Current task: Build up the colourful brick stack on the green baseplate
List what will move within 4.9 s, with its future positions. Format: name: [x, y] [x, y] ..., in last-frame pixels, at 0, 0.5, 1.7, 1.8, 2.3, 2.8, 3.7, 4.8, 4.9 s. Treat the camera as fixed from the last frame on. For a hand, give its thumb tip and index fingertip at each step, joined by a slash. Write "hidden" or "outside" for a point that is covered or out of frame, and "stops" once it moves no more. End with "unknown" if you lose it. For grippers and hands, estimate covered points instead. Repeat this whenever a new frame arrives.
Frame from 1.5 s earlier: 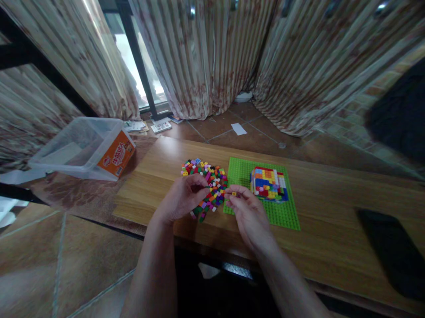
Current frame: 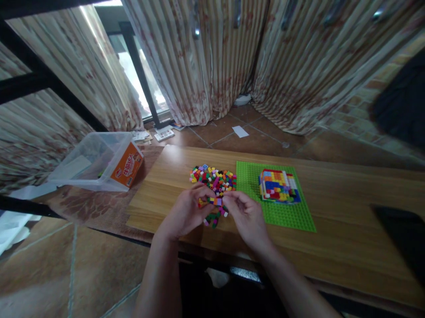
small orange brick: hidden [225, 192] [230, 189] [231, 193] [232, 180] hidden hidden hidden hidden
small pink brick: hidden hidden hidden hidden hidden [191, 207] [209, 198] [224, 195] [220, 198]
left hand: [213, 205]/[217, 203] [228, 194]/[225, 196] [234, 192]/[230, 192] [229, 192]/[226, 192] [211, 203]/[214, 202] [183, 198]/[183, 194] [211, 204]/[211, 205] [184, 195]/[183, 189] [184, 197]/[183, 191]
right hand: [223, 198]/[221, 198] [228, 195]/[227, 194] [233, 189]/[232, 197] [233, 188]/[234, 195] [234, 183]/[231, 181] [231, 184]/[226, 180] [210, 204]/[210, 198] [221, 198]/[223, 196] [218, 201]/[218, 199]

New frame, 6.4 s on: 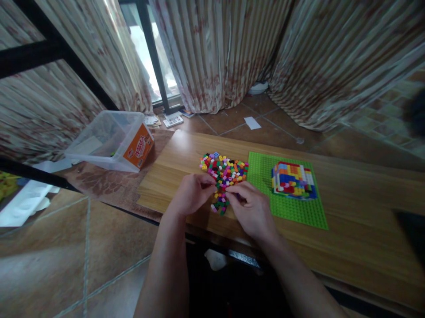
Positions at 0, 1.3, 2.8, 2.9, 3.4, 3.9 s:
small magenta brick: hidden [229, 189] [234, 192] [235, 191] [259, 194] [296, 182]
left hand: [216, 189]/[218, 192] [232, 186]/[227, 197] [239, 190]/[231, 204] [238, 188]/[232, 202] [218, 184]/[220, 185] [225, 176]/[226, 176]
right hand: [226, 193]/[222, 194] [229, 192]/[227, 192] [234, 194]/[232, 195] [237, 193]/[235, 193] [259, 197]/[254, 194] [299, 184]/[297, 184]

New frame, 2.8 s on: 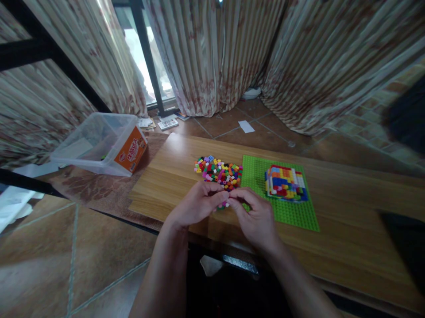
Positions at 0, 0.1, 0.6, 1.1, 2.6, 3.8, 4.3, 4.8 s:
small magenta brick: [228, 196] [229, 195] [252, 198] [287, 186] [279, 185] stops
small dark brick: hidden hidden hidden hidden hidden [231, 201] [247, 197] [293, 185]
left hand: [234, 195]/[225, 209] [232, 193]/[226, 206] [213, 188]/[215, 189] [220, 180]/[221, 180] [224, 182]/[227, 182] [223, 182]/[227, 183] [222, 181]/[224, 181] [224, 180]/[226, 179]
right hand: [229, 198]/[226, 200] [232, 197]/[229, 197] [253, 201]/[248, 198] [291, 188]/[289, 187] [310, 188]/[302, 188] [232, 204]/[227, 203] [251, 199]/[241, 192] [297, 189]/[293, 185]

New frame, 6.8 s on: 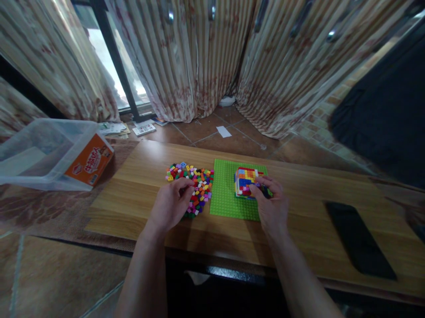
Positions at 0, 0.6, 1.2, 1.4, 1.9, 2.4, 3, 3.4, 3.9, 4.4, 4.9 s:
small green brick: hidden hidden [192, 220] [192, 220] [191, 220] [203, 213] [254, 192] [250, 189] stops
right hand: [252, 184]/[255, 180] [209, 212]/[205, 209] [195, 221]/[192, 218] [193, 223]/[190, 219] [194, 222]/[190, 219] [208, 212]/[203, 214] [259, 194]/[257, 192] [252, 190]/[252, 188] [258, 188]/[256, 186] stops

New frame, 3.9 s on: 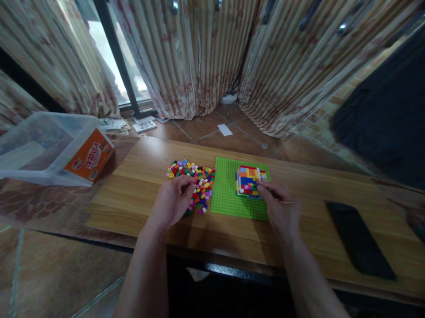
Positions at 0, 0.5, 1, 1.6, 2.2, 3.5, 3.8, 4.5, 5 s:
small green brick: hidden hidden hidden hidden hidden [189, 214] [213, 204] [257, 184] [258, 185]
left hand: [195, 186]/[199, 185] [195, 186]/[198, 186] [196, 186]/[199, 186] [195, 186]/[198, 186] [194, 186]/[198, 186] [186, 184]/[190, 185] [187, 184]/[192, 186] [192, 184]/[195, 184] [191, 184]/[194, 185]
right hand: [260, 187]/[258, 184] [260, 185]/[259, 185] [257, 186]/[259, 183] [256, 185]/[259, 184] [252, 192]/[248, 194] [192, 217]/[189, 216] [215, 205]/[210, 204] [261, 187]/[257, 181] [261, 185]/[259, 183]

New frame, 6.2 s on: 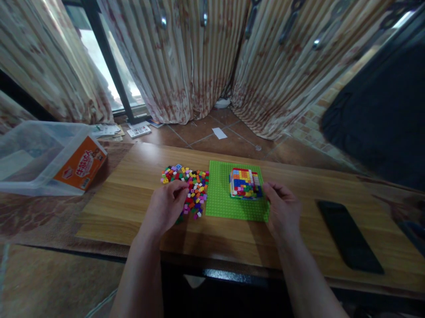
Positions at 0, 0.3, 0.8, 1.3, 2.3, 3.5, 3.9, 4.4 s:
small green brick: hidden hidden hidden hidden [176, 218] [250, 187] stops
left hand: [188, 190]/[190, 191] [184, 189]/[188, 189] [180, 188]/[186, 188] [177, 189]/[184, 189] [180, 189]/[184, 188] [182, 188]/[186, 188] stops
right hand: [262, 184]/[264, 185] [254, 190]/[254, 191] [194, 222]/[188, 220] [183, 222]/[175, 219] [181, 223]/[176, 221] [254, 188]/[252, 186] [255, 188]/[255, 184] [253, 183]/[255, 182]

